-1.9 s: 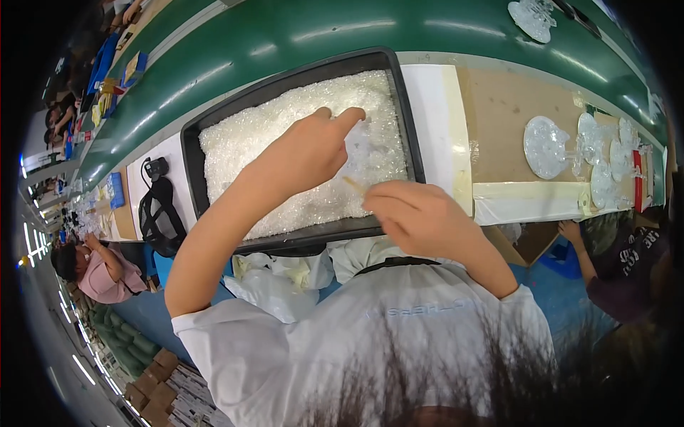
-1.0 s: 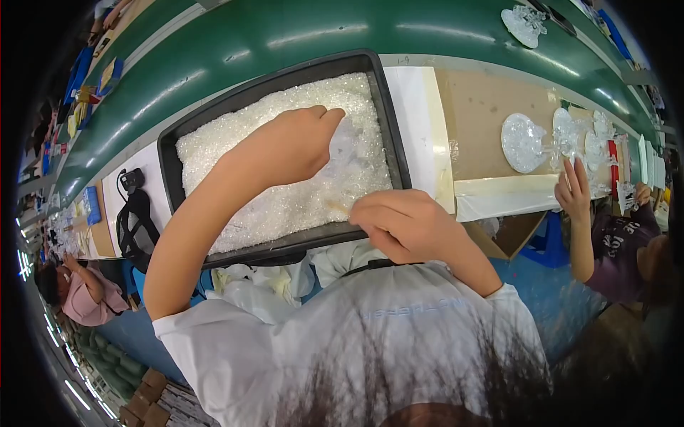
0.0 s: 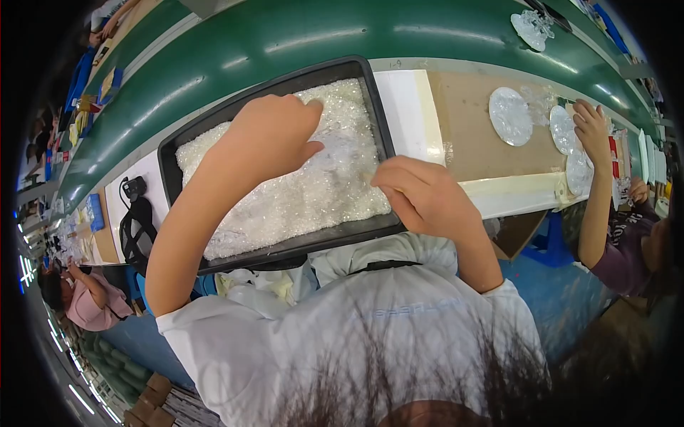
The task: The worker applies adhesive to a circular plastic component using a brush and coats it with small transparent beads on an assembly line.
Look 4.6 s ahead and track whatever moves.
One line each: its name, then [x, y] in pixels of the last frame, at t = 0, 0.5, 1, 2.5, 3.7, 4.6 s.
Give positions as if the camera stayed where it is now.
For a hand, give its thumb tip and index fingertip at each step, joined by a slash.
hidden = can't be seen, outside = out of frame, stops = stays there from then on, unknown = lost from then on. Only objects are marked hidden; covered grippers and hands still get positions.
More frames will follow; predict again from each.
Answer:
thin yellow-handled brush: [374, 183] [381, 214] [370, 169] [399, 194] [388, 215] [369, 211]
round plastic disc with clear stem: hidden hidden hidden [225, 212] [205, 180] [192, 175]
left hand: [308, 138]/[312, 123] [310, 142]/[307, 146] [327, 139]/[318, 119] [219, 215]/[193, 204] [207, 227]/[196, 213] [191, 226]/[165, 216]
right hand: [393, 190]/[381, 185] [392, 211]/[380, 208] [387, 180]/[377, 170] [423, 192]/[413, 188] [405, 211]/[397, 210] [379, 229]/[372, 224]

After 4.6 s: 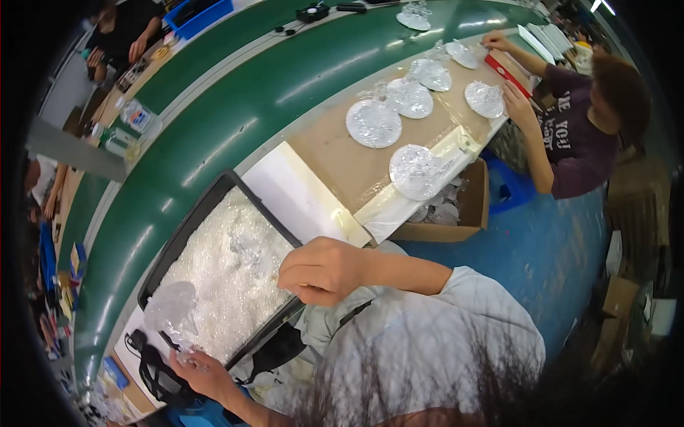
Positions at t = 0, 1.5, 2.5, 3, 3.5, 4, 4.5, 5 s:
thin yellow-handled brush: [280, 278] [279, 266] [293, 276] [271, 287] [223, 296] [215, 300] [211, 291] [206, 290]
round plastic disc with clear stem: [171, 312] [168, 319] [173, 317] [185, 325] [189, 323] [182, 327] [184, 318] [197, 315]
left hand: [189, 350]/[166, 349] [175, 357]/[158, 358] [192, 355]/[175, 354] [207, 355]/[202, 356] [210, 354]/[210, 358] [205, 357]/[203, 368] [199, 349]/[201, 358] [194, 350]/[193, 349]
right hand: [297, 286]/[287, 286] [290, 278]/[286, 279] [307, 272]/[296, 275] [295, 287]/[281, 291] [262, 302]/[242, 305] [238, 287]/[227, 285] [234, 277]/[212, 268] [232, 290]/[217, 284]

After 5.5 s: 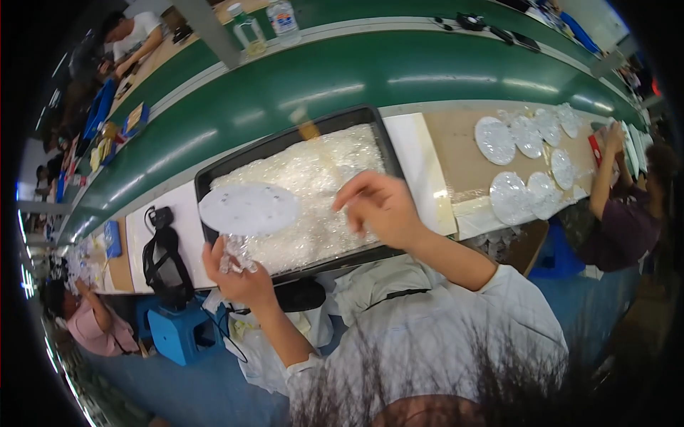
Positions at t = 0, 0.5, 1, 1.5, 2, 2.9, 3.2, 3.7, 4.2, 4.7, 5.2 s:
thin yellow-handled brush: [324, 158] [334, 140] [359, 135] [363, 126] [372, 113] [387, 93] [307, 161] [290, 187] [292, 180] [305, 183] [319, 179]
round plastic disc with clear stem: [248, 212] [255, 215] [246, 207] [251, 198] [247, 195] [260, 191] [252, 194] [238, 199] [234, 182] [241, 181] [257, 172]
left hand: [231, 249]/[204, 248] [235, 244]/[219, 243] [226, 237]/[217, 244] [227, 239]/[219, 241] [227, 238]/[218, 239] [243, 223]/[230, 222] [241, 221]/[228, 218] [233, 221]/[219, 203] [236, 210]/[226, 196] [243, 207]/[237, 190] [240, 198]/[251, 177]
right hand: [348, 201]/[339, 196] [350, 206]/[344, 209] [363, 197]/[355, 201] [360, 189]/[358, 198] [351, 199]/[348, 207] [364, 169]/[361, 178] [353, 197]/[346, 204] [345, 189]/[345, 200] [349, 189]/[352, 201] [338, 216]/[337, 226] [351, 214]/[353, 219]

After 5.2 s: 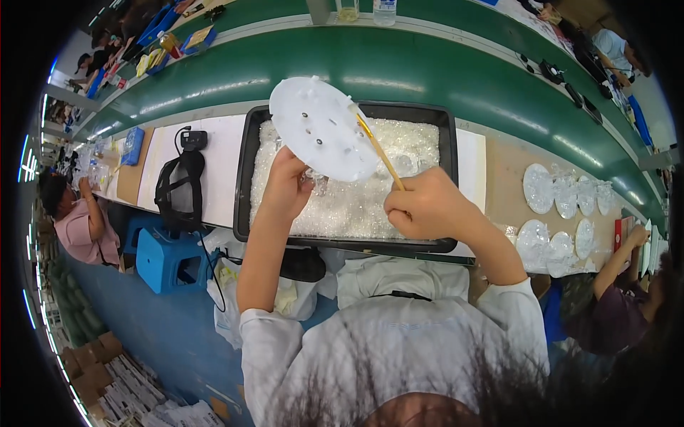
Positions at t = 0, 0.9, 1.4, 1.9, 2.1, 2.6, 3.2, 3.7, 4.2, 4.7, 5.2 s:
thin yellow-handled brush: [385, 160] [395, 146] [421, 115] [484, 97] [512, 91] [520, 116] [528, 147] [523, 139] [469, 138] [414, 140] [483, 185]
round plastic disc with clear stem: [322, 130] [321, 133] [342, 131] [330, 147] [326, 161] [331, 173] [315, 126] [353, 127] [340, 110] [371, 123] [359, 152]
left hand: [296, 148]/[312, 132] [304, 119]/[339, 107] [330, 153]/[341, 171] [311, 144]/[345, 136] [301, 127]/[342, 119] [324, 130]/[359, 128] [306, 135]/[285, 107] [305, 131]/[290, 114] [296, 133]/[279, 130] [305, 131]/[298, 133] [313, 133]/[313, 125]
right hand: [402, 204]/[402, 209] [426, 172]/[423, 173] [429, 162]/[434, 168] [431, 150]/[431, 154] [423, 139]/[430, 143] [428, 160]/[441, 161] [438, 203]/[436, 209] [437, 215]/[433, 221] [424, 222]/[425, 229] [413, 218]/[410, 224] [466, 238]/[444, 243]

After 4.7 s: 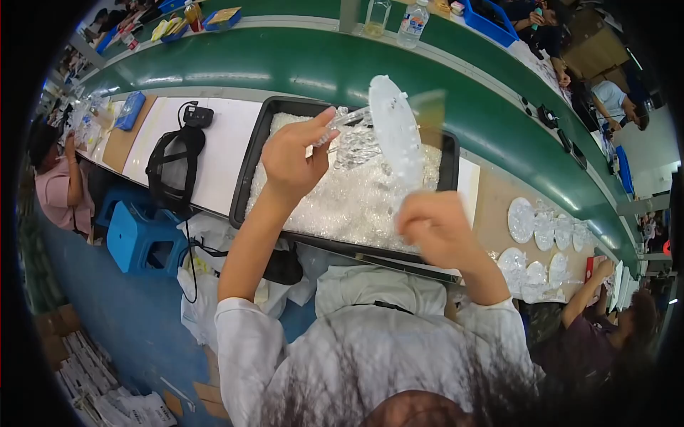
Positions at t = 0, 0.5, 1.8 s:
thin yellow-handled brush: [430, 155] [488, 200] [450, 202]
round plastic disc with clear stem: [390, 133] [376, 158] [370, 176]
left hand: [323, 130]/[320, 129] [333, 132]/[338, 124] [341, 131]/[335, 129]
right hand: [419, 225]/[416, 230] [471, 244]/[449, 249] [478, 225]/[471, 220]

